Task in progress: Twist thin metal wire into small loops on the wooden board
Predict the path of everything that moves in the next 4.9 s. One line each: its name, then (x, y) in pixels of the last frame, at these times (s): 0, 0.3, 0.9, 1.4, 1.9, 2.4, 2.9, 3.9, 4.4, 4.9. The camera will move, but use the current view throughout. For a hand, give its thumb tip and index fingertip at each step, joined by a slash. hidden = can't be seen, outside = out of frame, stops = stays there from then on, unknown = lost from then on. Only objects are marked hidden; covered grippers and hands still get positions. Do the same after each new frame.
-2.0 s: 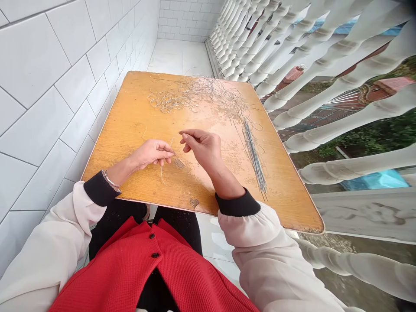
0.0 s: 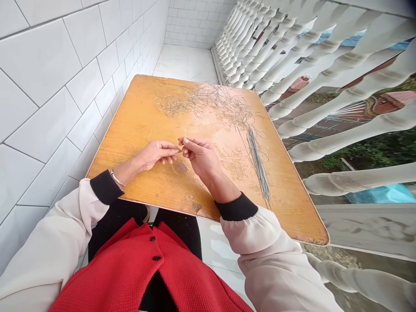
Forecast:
thin silver wire strand: (177, 149) (173, 134) (170, 128) (171, 130) (150, 120) (153, 130) (151, 124) (163, 126) (168, 124) (168, 126)
left hand: (180, 152)/(179, 154) (173, 141)/(173, 143) (170, 136)/(168, 140) (171, 140)/(169, 140) (153, 121)/(152, 124) (148, 118)/(147, 120) (153, 120)/(151, 122) (168, 134)/(164, 137) (168, 134)/(168, 138) (169, 133)/(168, 136)
right hand: (182, 140)/(179, 141) (174, 142)/(170, 145) (159, 157)/(161, 157) (162, 168)/(156, 167) (161, 151)/(159, 156) (175, 145)/(173, 152) (182, 140)/(187, 122) (173, 146)/(169, 150) (170, 148)/(168, 153) (179, 145)/(175, 148)

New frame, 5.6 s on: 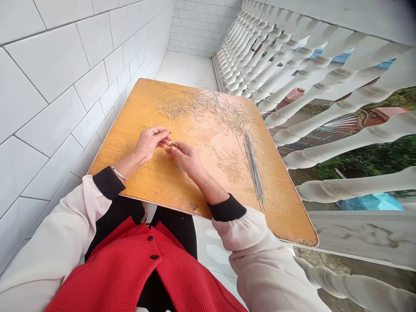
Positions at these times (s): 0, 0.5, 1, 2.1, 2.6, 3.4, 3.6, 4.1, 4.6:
thin silver wire strand: (170, 126) (174, 142) (177, 149) (182, 148) (180, 152) (179, 158) (182, 152) (180, 148) (181, 151)
left hand: (169, 131)/(170, 134) (176, 139)/(173, 143) (174, 160)/(176, 157) (174, 162)/(176, 162) (173, 165)/(176, 166) (169, 169)/(167, 170) (173, 160)/(171, 161) (174, 158)/(175, 159) (176, 164)/(178, 165)
right hand: (168, 146)/(167, 146) (173, 145)/(173, 148) (176, 143)/(177, 147) (183, 140)/(183, 143) (180, 144)/(181, 145) (179, 146)/(181, 148) (186, 139)/(188, 143) (182, 141)/(180, 140) (186, 133)/(180, 143)

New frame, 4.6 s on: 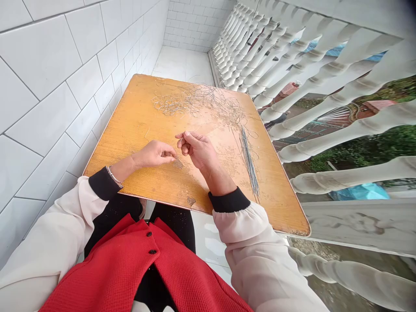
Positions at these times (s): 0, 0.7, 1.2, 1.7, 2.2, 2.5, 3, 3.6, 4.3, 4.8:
thin silver wire strand: (178, 147) (176, 144) (177, 146) (171, 125) (162, 122) (165, 124) (168, 121) (171, 120) (170, 123) (170, 124)
left hand: (173, 160)/(175, 161) (171, 154)/(172, 156) (168, 159)/(167, 162) (169, 137)/(171, 139) (165, 128)/(164, 132) (166, 122)/(165, 126) (169, 123)/(169, 128) (169, 127)/(170, 130) stops
right hand: (182, 129)/(177, 139) (178, 139)/(175, 139) (182, 137)/(181, 136) (172, 141)/(170, 141) (167, 146)/(166, 144) (171, 144)/(165, 139) (169, 144)/(167, 142) (166, 145)/(163, 146) (171, 147)/(164, 147) (171, 145)/(168, 147)

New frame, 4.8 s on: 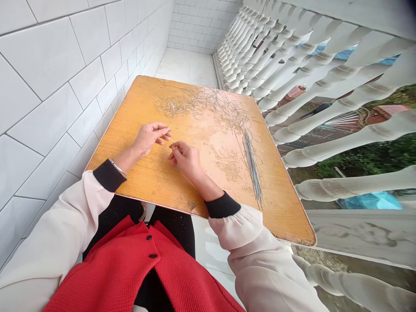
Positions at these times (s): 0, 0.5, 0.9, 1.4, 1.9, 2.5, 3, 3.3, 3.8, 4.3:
thin silver wire strand: (172, 127) (171, 131) (173, 137) (174, 137) (174, 139) (184, 140) (184, 147) (181, 145) (187, 144) (187, 143)
left hand: (169, 129)/(169, 132) (169, 131)/(166, 136) (172, 135)/(168, 142) (171, 136)/(169, 140) (171, 141)/(169, 144) (186, 147)/(181, 154) (191, 154)/(185, 155) (179, 160)/(183, 156) (177, 160)/(185, 160) (174, 160)/(183, 160)
right hand: (172, 147)/(169, 150) (167, 146)/(168, 151) (172, 144)/(170, 148) (176, 141)/(175, 143) (171, 143)/(173, 145) (184, 138)/(186, 139) (186, 141)/(184, 142) (184, 141)/(183, 141) (188, 130)/(184, 137) (187, 131)/(184, 140)

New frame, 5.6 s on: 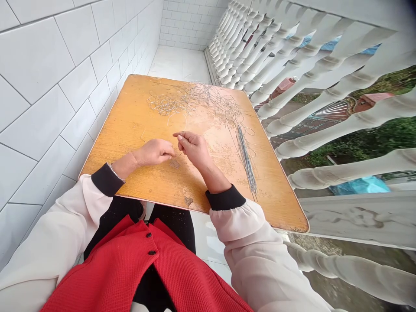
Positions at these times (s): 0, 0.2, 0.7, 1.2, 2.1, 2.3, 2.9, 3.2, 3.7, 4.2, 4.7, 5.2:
thin silver wire strand: (178, 139) (176, 138) (178, 136) (170, 133) (160, 124) (158, 125) (163, 127) (169, 138) (174, 144) (175, 147) (178, 145) (179, 146)
left hand: (170, 157)/(173, 163) (170, 160)/(172, 164) (166, 161)/(168, 163) (165, 125)/(166, 124) (150, 113)/(152, 122) (150, 113)/(153, 122) (162, 117)/(164, 122) (165, 141)/(165, 142) (168, 154)/(169, 156) (170, 156)/(171, 159) (169, 155)/(171, 158) (167, 153)/(171, 157)
right hand: (176, 134)/(173, 140) (175, 136)/(172, 141) (177, 134)/(173, 138) (168, 144)/(164, 151) (161, 154)/(162, 151) (156, 161)/(158, 156) (161, 144)/(160, 150) (170, 136)/(170, 141) (177, 132)/(176, 135) (177, 132)/(178, 137) (181, 128)/(181, 134) (181, 129)/(182, 135)

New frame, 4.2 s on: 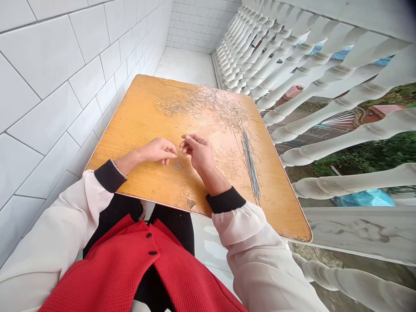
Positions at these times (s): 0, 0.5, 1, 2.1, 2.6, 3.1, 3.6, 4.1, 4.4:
thin silver wire strand: (180, 148) (183, 147) (184, 147) (176, 132) (168, 127) (166, 125) (166, 127) (168, 127) (172, 127)
left hand: (174, 157)/(175, 160) (173, 156)/(175, 159) (171, 154)/(175, 158) (168, 129)/(167, 132) (160, 122)/(158, 125) (158, 124)/(159, 124) (155, 125)/(157, 125) (158, 125)/(158, 125) (161, 125)/(162, 125)
right hand: (183, 133)/(183, 139) (187, 130)/(186, 135) (186, 130)/(187, 137) (169, 147)/(166, 150) (164, 152)/(168, 150) (166, 146)/(164, 142) (162, 152)/(157, 154) (176, 136)/(174, 133) (169, 137)/(169, 137)

